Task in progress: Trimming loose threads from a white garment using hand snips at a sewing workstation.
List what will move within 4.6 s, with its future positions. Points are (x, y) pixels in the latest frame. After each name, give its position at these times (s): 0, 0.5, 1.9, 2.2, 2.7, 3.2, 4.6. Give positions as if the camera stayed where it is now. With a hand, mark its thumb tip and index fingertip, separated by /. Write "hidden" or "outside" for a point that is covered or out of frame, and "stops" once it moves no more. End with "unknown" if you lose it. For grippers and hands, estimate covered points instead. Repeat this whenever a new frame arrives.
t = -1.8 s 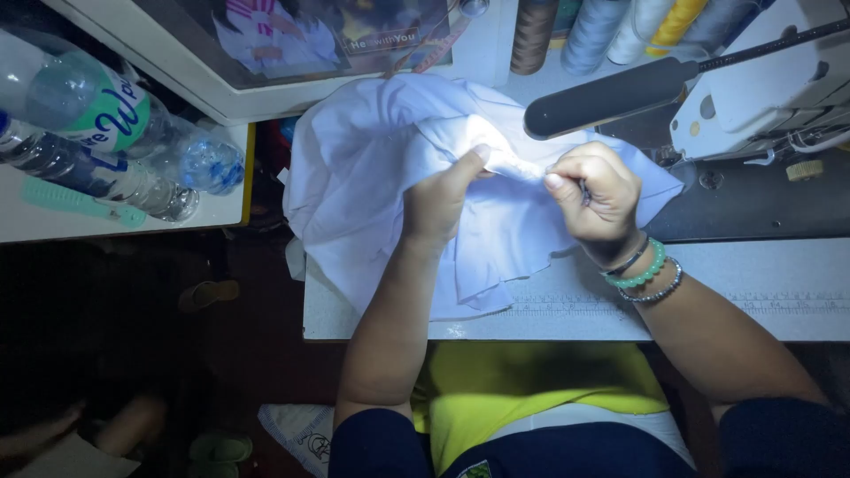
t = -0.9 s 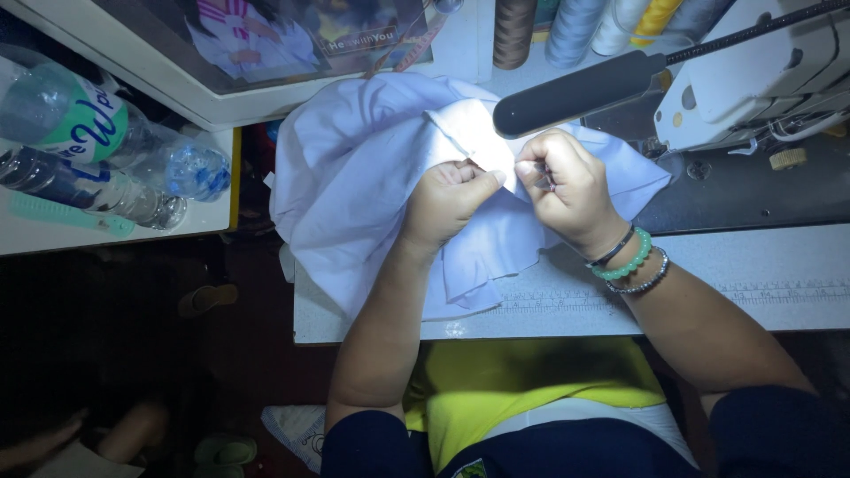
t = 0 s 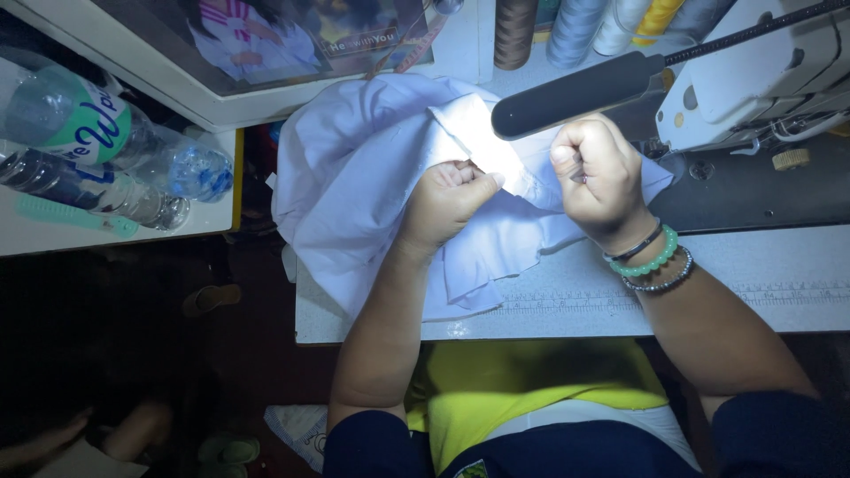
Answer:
white garment: (401, 189) (402, 192) (405, 191) (406, 189) (406, 190) (408, 189) (435, 194)
red thread snips: (555, 170) (562, 160) (590, 142) (549, 167) (542, 173) (535, 178) (564, 149)
left hand: (499, 180)/(496, 169) (491, 175)/(488, 173) (497, 178)/(494, 169) (498, 156)/(497, 152) (500, 153)/(504, 169) (513, 169)/(514, 174) (437, 135)/(437, 145)
right hand: (559, 135)/(558, 159) (534, 174)/(550, 139) (570, 129)/(568, 127) (519, 171)/(518, 137) (516, 177)/(516, 152) (512, 166)/(515, 153) (541, 156)/(534, 160)

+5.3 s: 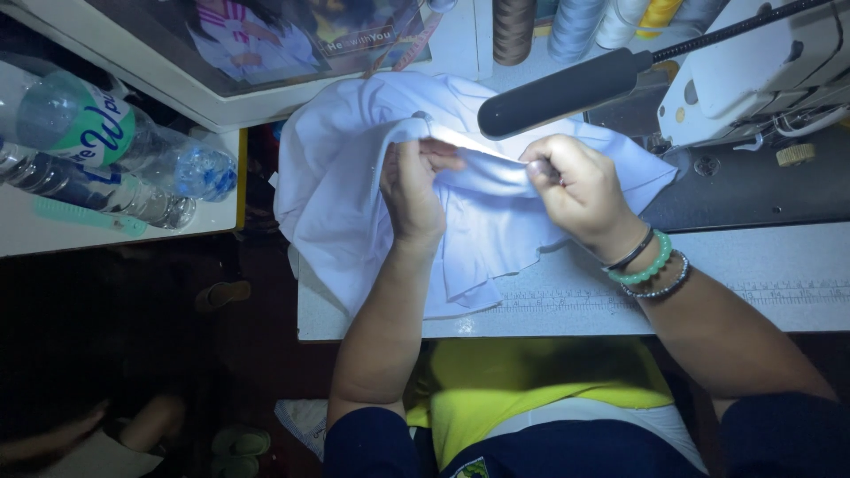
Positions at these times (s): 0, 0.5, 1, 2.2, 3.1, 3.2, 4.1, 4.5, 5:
white garment: (438, 193) (402, 187) (433, 191) (435, 190) (399, 193) stops
red thread snips: (549, 170) (514, 204) (555, 165) (540, 158) (527, 166) (527, 165) (521, 178) stops
left hand: (412, 132)/(438, 138) (483, 146)/(463, 116) (416, 121)/(446, 116) (404, 112)/(441, 97) (419, 118)/(435, 107) (421, 118)/(437, 108) (436, 125)/(456, 122) stops
right hand: (533, 159)/(523, 165) (520, 193)/(502, 194) (534, 162)/(533, 143) (514, 167)/(517, 150) (517, 171)/(515, 146) (519, 167)/(516, 146) (512, 184)/(514, 170) (514, 187)/(515, 184) (512, 184)/(514, 179)

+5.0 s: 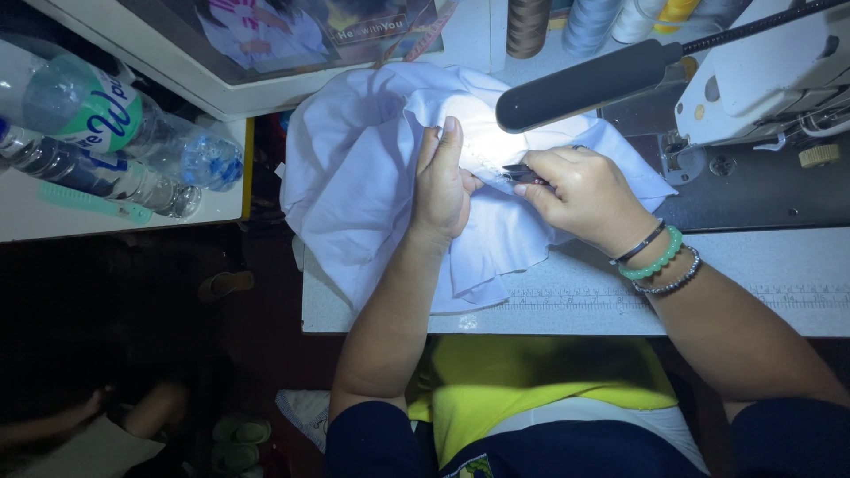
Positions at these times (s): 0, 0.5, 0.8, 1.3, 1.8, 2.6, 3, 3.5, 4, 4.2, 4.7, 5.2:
red thread snips: (529, 175) (528, 176) (525, 178) (519, 186) (520, 188) (520, 203) stops
left hand: (447, 118)/(466, 117) (451, 124)/(465, 132) (456, 122)/(471, 136) (468, 127)/(470, 153) (493, 132)/(460, 166) (507, 149)/(483, 166) (512, 155)/(502, 173) (515, 155)/(500, 180) (516, 155)/(500, 183) (517, 157)/(501, 183) (519, 158)/(498, 193) (518, 158)/(494, 196)
right hand: (522, 179)/(525, 174) (519, 186)/(524, 172) (518, 188)/(524, 175) (516, 195)/(524, 187) (515, 201)/(534, 190) (511, 208)/(518, 200) stops

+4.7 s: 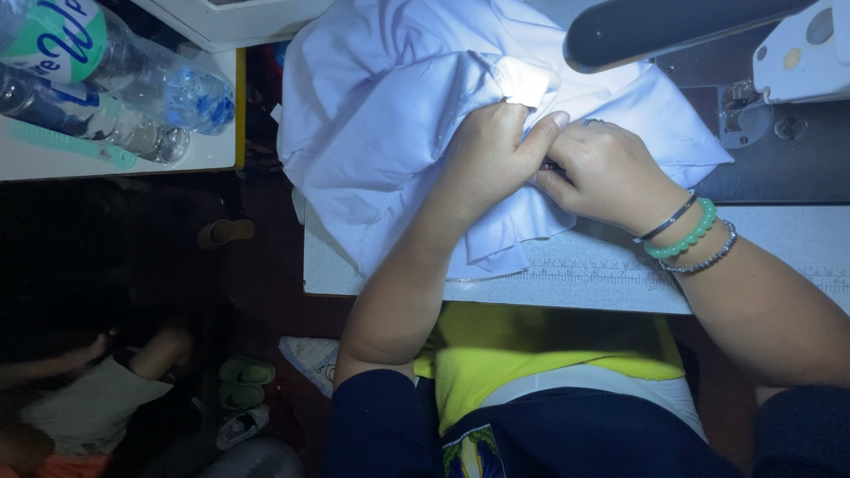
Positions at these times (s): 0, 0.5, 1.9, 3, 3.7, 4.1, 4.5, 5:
red thread snips: (549, 165) (548, 165) (549, 175) (541, 172) (569, 129) (579, 126) stops
left hand: (554, 110)/(525, 150) (552, 109)/(519, 154) (545, 128)/(526, 170) (537, 129)/(517, 166) (476, 51)/(479, 71) (529, 109)/(478, 4) (540, 120)/(487, 21) (544, 124)/(496, 27)
right hand: (535, 170)/(548, 165) (532, 170)/(545, 165) (534, 179)/(542, 169) (535, 182)/(533, 159) (549, 146)/(553, 123) (553, 146)/(560, 119) (552, 145)/(561, 120) (554, 143)/(586, 144)

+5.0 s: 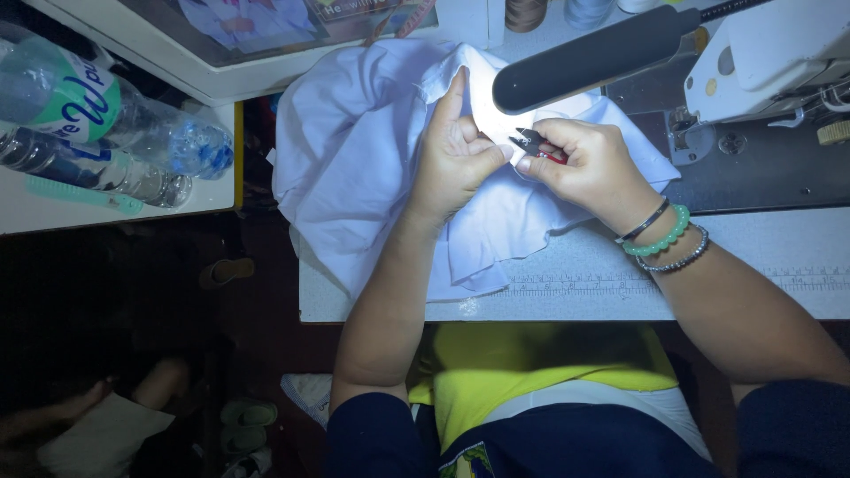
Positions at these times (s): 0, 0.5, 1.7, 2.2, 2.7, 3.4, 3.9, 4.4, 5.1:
white garment: (409, 162) (409, 162) (416, 163) (416, 163) (417, 165) (419, 168) (448, 186) (465, 232) (475, 256)
red thread snips: (542, 149) (550, 143) (545, 143) (546, 144) (546, 143) (558, 136) (819, 209) outside outside
left hand: (509, 148)/(461, 69) (509, 148)/(458, 70) (516, 156)/(497, 93) (516, 158)/(496, 97) (499, 143)/(490, 100) (489, 136)/(483, 96) (474, 118)/(459, 92) (441, 409)/(440, 361) (300, 271)/(277, 241)
right hand: (521, 164)/(550, 163) (528, 154)/(559, 164) (536, 153)/(540, 145) (538, 147)/(544, 155) (537, 150)/(543, 147) (533, 141)/(546, 129) (806, 232)/(833, 195) (831, 240)/(838, 211) (741, 323)/(689, 299)

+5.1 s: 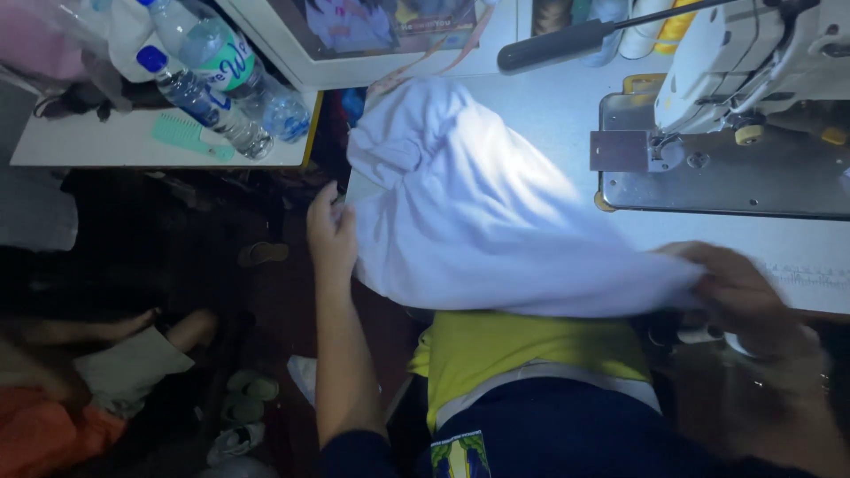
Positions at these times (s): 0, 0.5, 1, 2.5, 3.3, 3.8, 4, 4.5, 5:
white garment: (485, 212) (539, 213) (421, 299) (521, 269) (524, 262) (529, 259) (531, 256) (528, 249) (528, 246)
left hand: (346, 209)/(333, 183) (390, 166)/(390, 168) (102, 273)/(128, 271) (557, 165)/(569, 148) (536, 119)/(525, 136) (529, 112)/(524, 124) (528, 131)/(536, 128) (530, 164)/(557, 152) (536, 167)/(544, 159)
right hand: (688, 276)/(655, 268) (594, 301)/(588, 265) (522, 316)/(512, 307) (559, 229)/(574, 204) (564, 219)/(573, 203) (570, 207)/(573, 198) (568, 181)/(560, 177) (562, 141)/(556, 132) (565, 138)/(569, 135)

